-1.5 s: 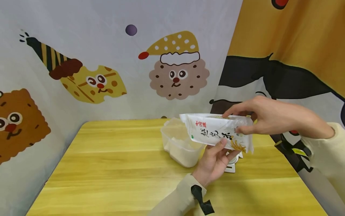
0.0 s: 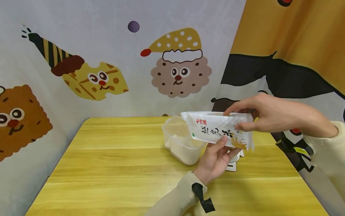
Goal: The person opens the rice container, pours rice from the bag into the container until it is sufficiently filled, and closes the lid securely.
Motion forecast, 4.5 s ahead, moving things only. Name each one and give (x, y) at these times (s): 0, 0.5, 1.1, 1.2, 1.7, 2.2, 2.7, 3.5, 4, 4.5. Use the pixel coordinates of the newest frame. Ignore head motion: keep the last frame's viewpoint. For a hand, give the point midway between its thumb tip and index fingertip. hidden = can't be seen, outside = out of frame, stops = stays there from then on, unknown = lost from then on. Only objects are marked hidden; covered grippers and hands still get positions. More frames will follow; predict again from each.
white rice bag: (218, 129) (218, 129) (215, 127) (214, 127) (213, 125) (210, 125) (209, 124) (206, 123) (202, 122) (203, 120)
left hand: (230, 130) (229, 130) (226, 129) (226, 129) (223, 127) (224, 129) (226, 144) (195, 134) (188, 120) (188, 121)
right hand: (231, 124) (230, 123) (230, 117) (231, 115) (238, 122) (235, 120) (232, 118) (225, 116) (217, 114) (211, 112)

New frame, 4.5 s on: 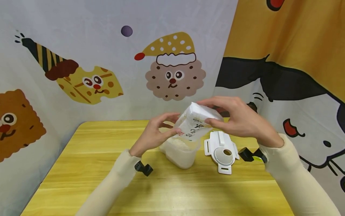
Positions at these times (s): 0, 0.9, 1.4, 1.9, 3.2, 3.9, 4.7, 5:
white rice bag: (195, 122) (190, 120) (187, 119) (184, 119) (172, 110) (150, 113) (129, 133) (127, 142)
left hand: (182, 123) (179, 125) (178, 122) (177, 121) (164, 109) (142, 111) (122, 129) (120, 136)
right hand: (203, 114) (200, 109) (197, 113) (194, 112) (192, 124) (193, 141) (191, 145) (191, 145)

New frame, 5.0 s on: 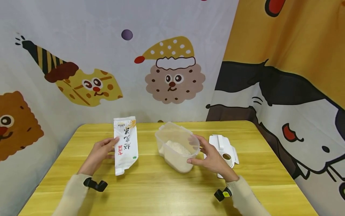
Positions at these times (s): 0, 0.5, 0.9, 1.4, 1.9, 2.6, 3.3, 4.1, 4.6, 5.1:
white rice bag: (126, 145) (124, 154) (123, 156) stops
left hand: (119, 138) (119, 148) (119, 151) (115, 150) (118, 144) (130, 133) (152, 136) (166, 142) stops

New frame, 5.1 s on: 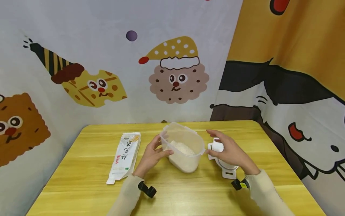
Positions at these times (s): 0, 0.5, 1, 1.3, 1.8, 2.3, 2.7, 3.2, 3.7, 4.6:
white container lid with spout: (225, 157) (225, 157) (225, 157) (225, 157) (224, 156) (225, 156) (224, 157) (224, 150) (220, 144) (208, 138)
right hand: (207, 141) (219, 138) (223, 139) (224, 141) (224, 142) (224, 143) (224, 143) (227, 136) (226, 127) (217, 118)

